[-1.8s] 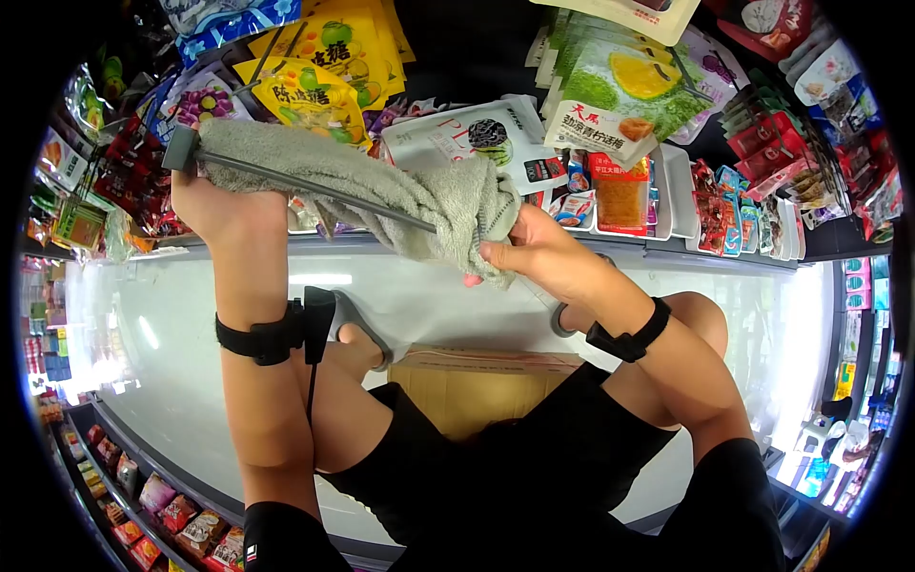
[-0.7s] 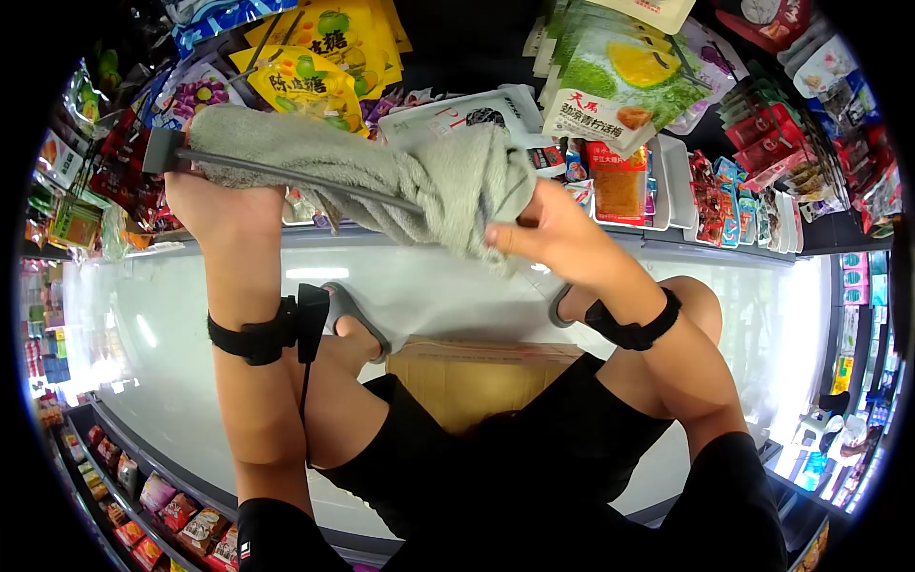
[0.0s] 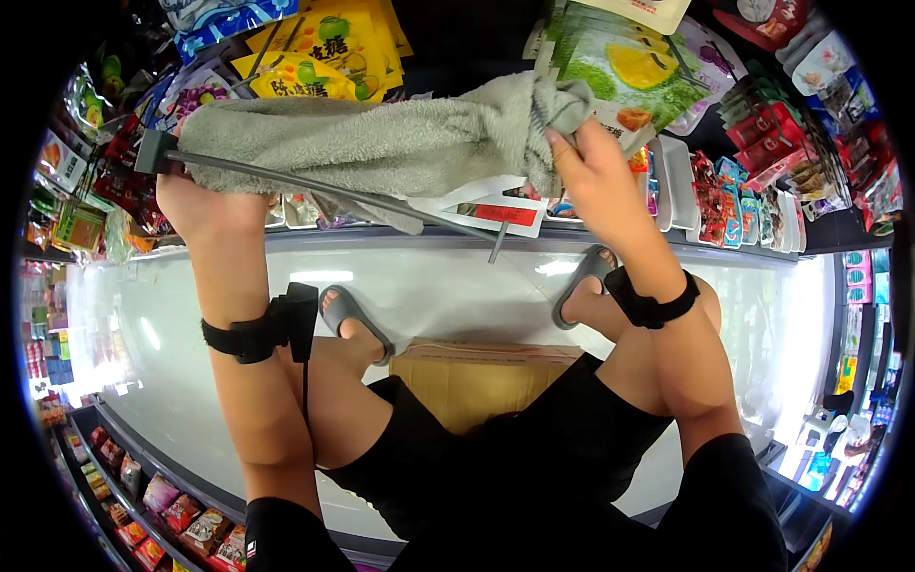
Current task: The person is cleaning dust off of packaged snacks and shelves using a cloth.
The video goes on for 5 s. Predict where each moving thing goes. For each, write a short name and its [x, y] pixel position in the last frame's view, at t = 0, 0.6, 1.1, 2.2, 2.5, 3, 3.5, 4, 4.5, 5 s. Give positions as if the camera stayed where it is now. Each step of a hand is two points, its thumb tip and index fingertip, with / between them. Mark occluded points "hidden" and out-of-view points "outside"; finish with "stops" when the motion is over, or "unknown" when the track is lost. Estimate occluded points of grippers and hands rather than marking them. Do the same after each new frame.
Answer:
gray cleaning cloth: [400, 143] [342, 183] [427, 216] [499, 186] [497, 200] [503, 186] [514, 189] [492, 172] [493, 173] [494, 199]
gray metal display hook: [329, 190] [300, 199] [381, 198] [460, 227] [455, 244] [476, 208] [460, 219] [480, 181] [476, 196] [456, 239]
left hand: [173, 135]/[198, 106] [203, 121]/[228, 103] [349, 120]/[360, 122] [469, 153]/[493, 166] [461, 151]/[489, 155] [461, 147]/[483, 157] [461, 145]/[488, 161] [455, 137]/[474, 159] [457, 146]/[467, 163] [461, 150]/[475, 172]
right hand: [542, 133]/[530, 121] [476, 269]/[467, 248] [449, 268]/[474, 248] [504, 199]/[497, 149] [521, 183]/[506, 158] [511, 197]/[502, 140] [541, 180]/[514, 135] [508, 194]/[503, 146] [505, 201]/[501, 146] [509, 184]/[493, 151]

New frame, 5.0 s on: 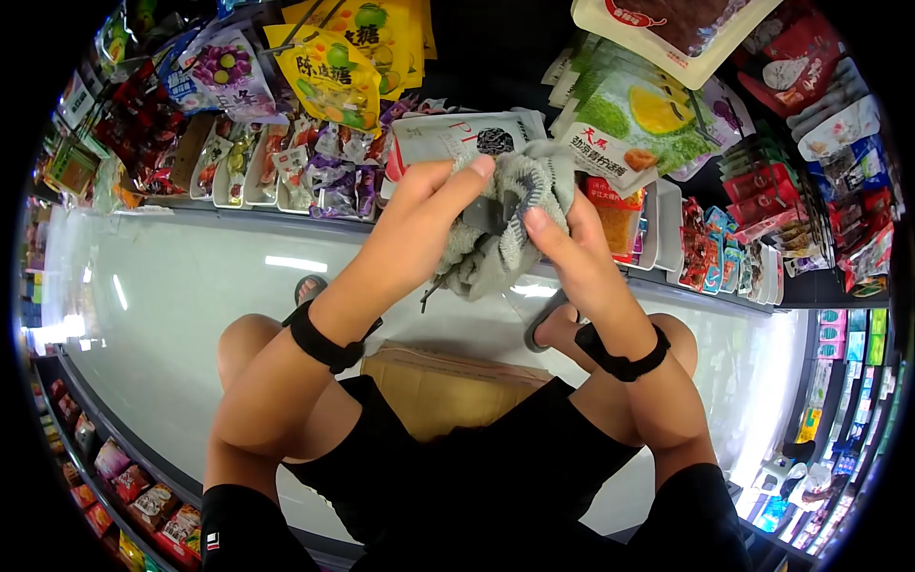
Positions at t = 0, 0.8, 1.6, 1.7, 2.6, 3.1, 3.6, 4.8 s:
gray cleaning cloth: [508, 217] [528, 204] [504, 203] [512, 195] [557, 215] [541, 223] [519, 245] [477, 234]
gray metal display hook: [465, 250] [484, 251] [459, 251] [463, 236] [490, 221] [487, 243] [488, 264] [473, 242]
left hand: [486, 165]/[492, 188] [464, 155]/[485, 187] [453, 137]/[500, 156] [464, 135]/[494, 155] [440, 123]/[502, 129] [462, 160]/[499, 162] [474, 192]/[474, 159] [431, 112]/[479, 134]
right hand: [527, 206]/[513, 171] [558, 168]/[545, 154] [487, 252]/[501, 212] [492, 238]/[507, 204] [672, 199]/[618, 146] [608, 203]/[546, 169] [542, 259]/[505, 220] [483, 289]/[501, 263]

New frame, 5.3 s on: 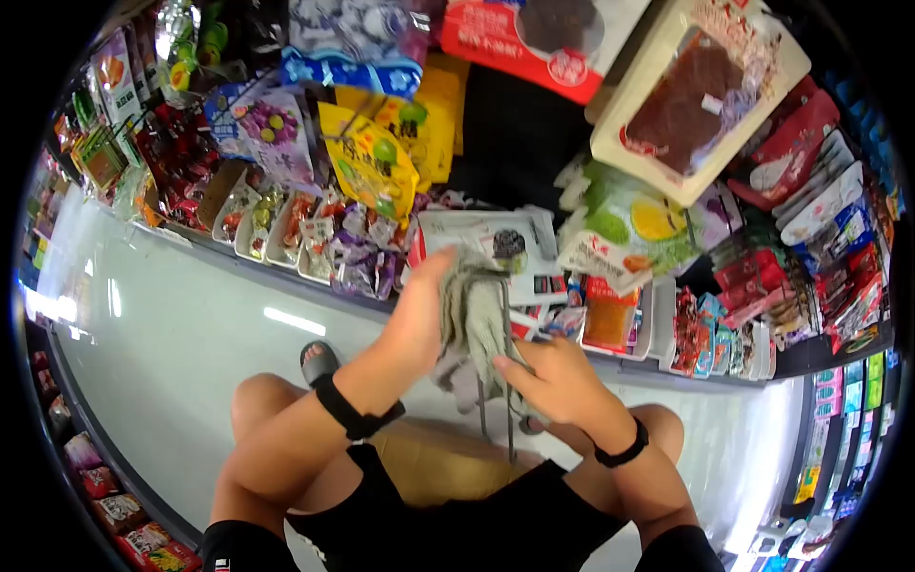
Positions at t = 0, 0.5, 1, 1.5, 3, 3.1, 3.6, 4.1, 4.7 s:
gray cleaning cloth: [472, 332] [516, 353] [541, 327] [528, 307] [543, 179] [544, 179] [543, 176] [563, 173] [556, 172]
gray metal display hook: [500, 350] [518, 337] [547, 317] [533, 299] [535, 155] [537, 155] [535, 152] [547, 152] [533, 142]
left hand: [455, 248]/[487, 249] [507, 350]/[482, 326] [509, 381]/[493, 365] [507, 335]/[490, 343] [523, 137]/[540, 150] [522, 136]/[542, 149] [522, 130]/[544, 149] [531, 135]/[540, 158] [532, 129]/[543, 149]
right hand: [500, 362]/[528, 369] [529, 323]/[526, 346] [582, 273]/[569, 284] [562, 267]/[550, 277] [532, 140]/[540, 120] [533, 140]/[539, 120] [535, 139]/[539, 121] [560, 146]/[558, 131] [543, 157]/[549, 142]

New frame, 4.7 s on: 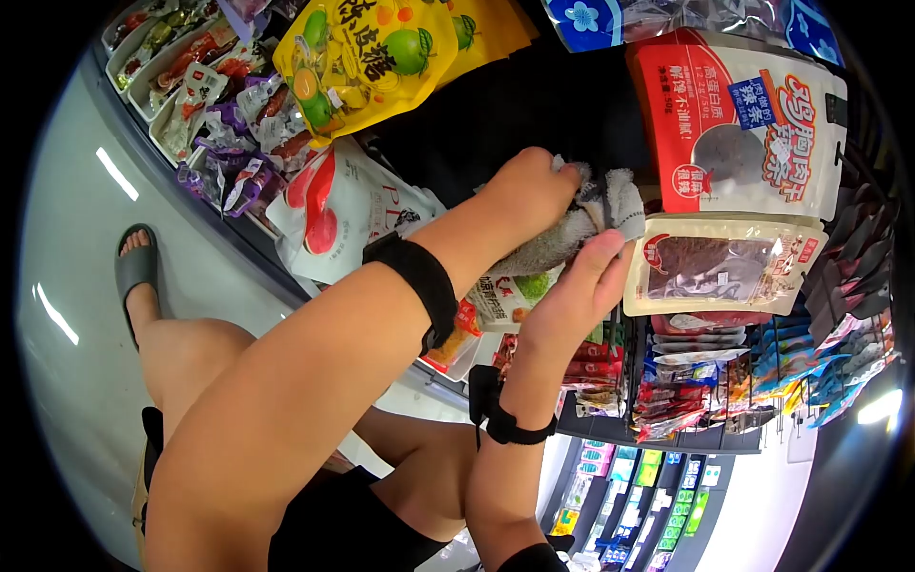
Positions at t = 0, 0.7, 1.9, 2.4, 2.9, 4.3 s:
gray cleaning cloth: [572, 229] [555, 265] [540, 399] [525, 378] [498, 372] [498, 372]
gray metal display hook: [589, 193] [587, 222] stops
white dried plum pouch: [352, 209] [352, 209] [352, 209] [352, 209] [353, 212] [327, 225]
left hand: [573, 166]/[548, 182] [525, 202]/[507, 214] [510, 358]/[507, 348] [460, 331]/[444, 325] [357, 265]/[375, 241] [346, 220]/[329, 168]
right hand: [615, 233]/[601, 206] [579, 283]/[579, 241] [570, 386]/[564, 370] [538, 375]/[541, 364] [393, 315]/[371, 316] [442, 294]/[415, 260]

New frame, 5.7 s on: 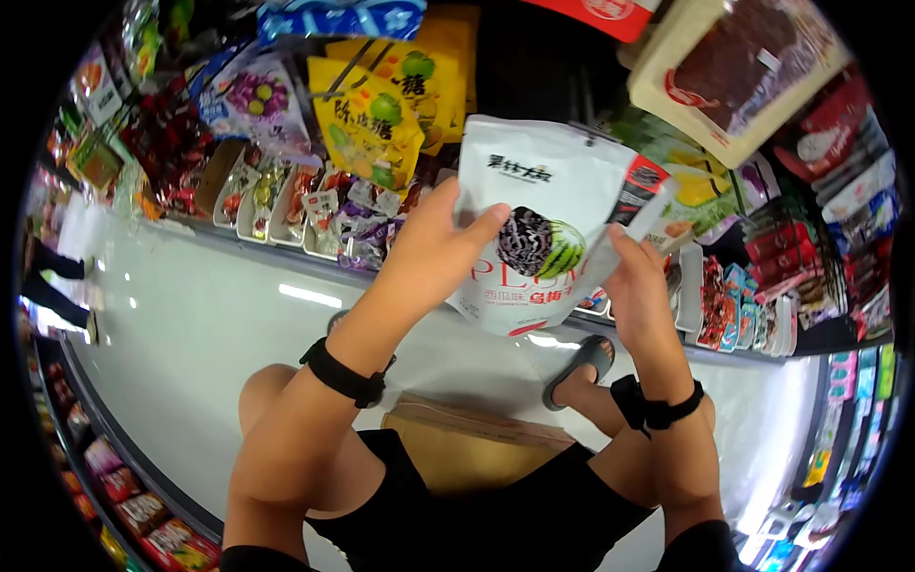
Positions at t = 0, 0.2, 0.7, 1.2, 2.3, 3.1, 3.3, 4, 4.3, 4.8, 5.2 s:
white dried plum pouch: [543, 229] [552, 232] [547, 220] [547, 215] [564, 143] [533, 90] [531, 79] [544, 94] stops
white dried plum pouch: hidden hidden hidden hidden [448, 217] [448, 217] [448, 217] [487, 232] [497, 230] [499, 229] [510, 225]
left hand: [510, 208]/[503, 189] [505, 214]/[492, 195] [494, 202]/[469, 204] [504, 189]/[478, 191] [539, 155]/[544, 129] [547, 136]/[534, 106] [528, 135]/[518, 106] [413, 169]/[421, 177] [416, 187]/[422, 207] [425, 198]/[435, 206] [445, 206]/[448, 210]
right hand: [617, 230]/[601, 224] [617, 226]/[603, 227] [611, 219]/[604, 222] [607, 200]/[603, 206] [574, 181]/[587, 132] [541, 85]/[562, 51] [524, 85]/[550, 53] [535, 290]/[547, 257] [546, 280]/[573, 253] [553, 262]/[560, 260] [555, 262]/[559, 245]

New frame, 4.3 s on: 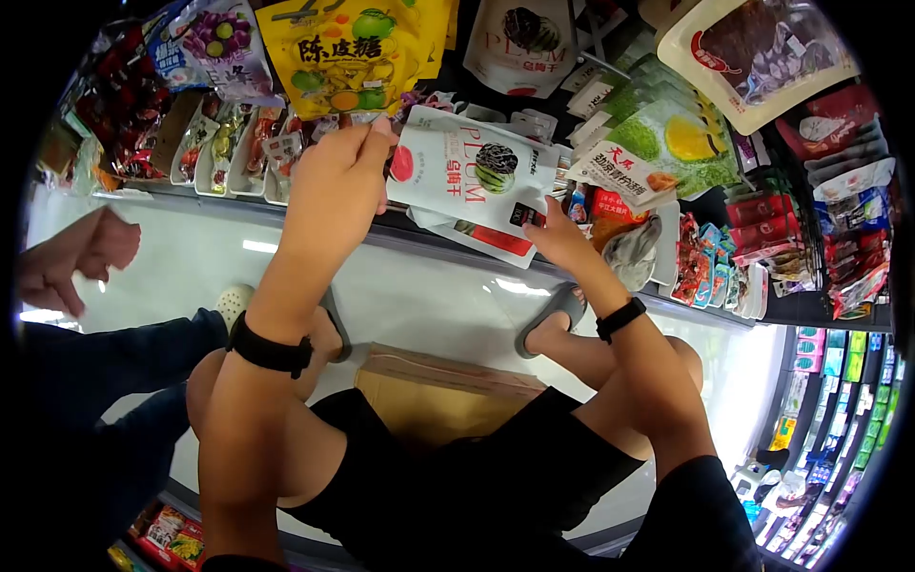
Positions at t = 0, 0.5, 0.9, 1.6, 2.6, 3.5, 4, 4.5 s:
white dried plum pouch: [475, 169] [477, 168] [491, 163] [492, 189] [493, 183] [498, 189] [518, 165] [522, 121]
left hand: [388, 122]/[394, 145] [398, 134]/[409, 143] [421, 141]/[423, 147] [425, 151]/[427, 153] [439, 144]/[438, 139] [440, 129]/[427, 108] [458, 108]/[457, 116] [461, 84]/[450, 91]
right hand: [526, 223]/[553, 195] [533, 204]/[539, 201] [538, 203]/[542, 185] [534, 225]/[534, 208] [536, 218]/[535, 199] [562, 203]/[562, 184] [618, 142]/[612, 120] [617, 96]/[611, 87]

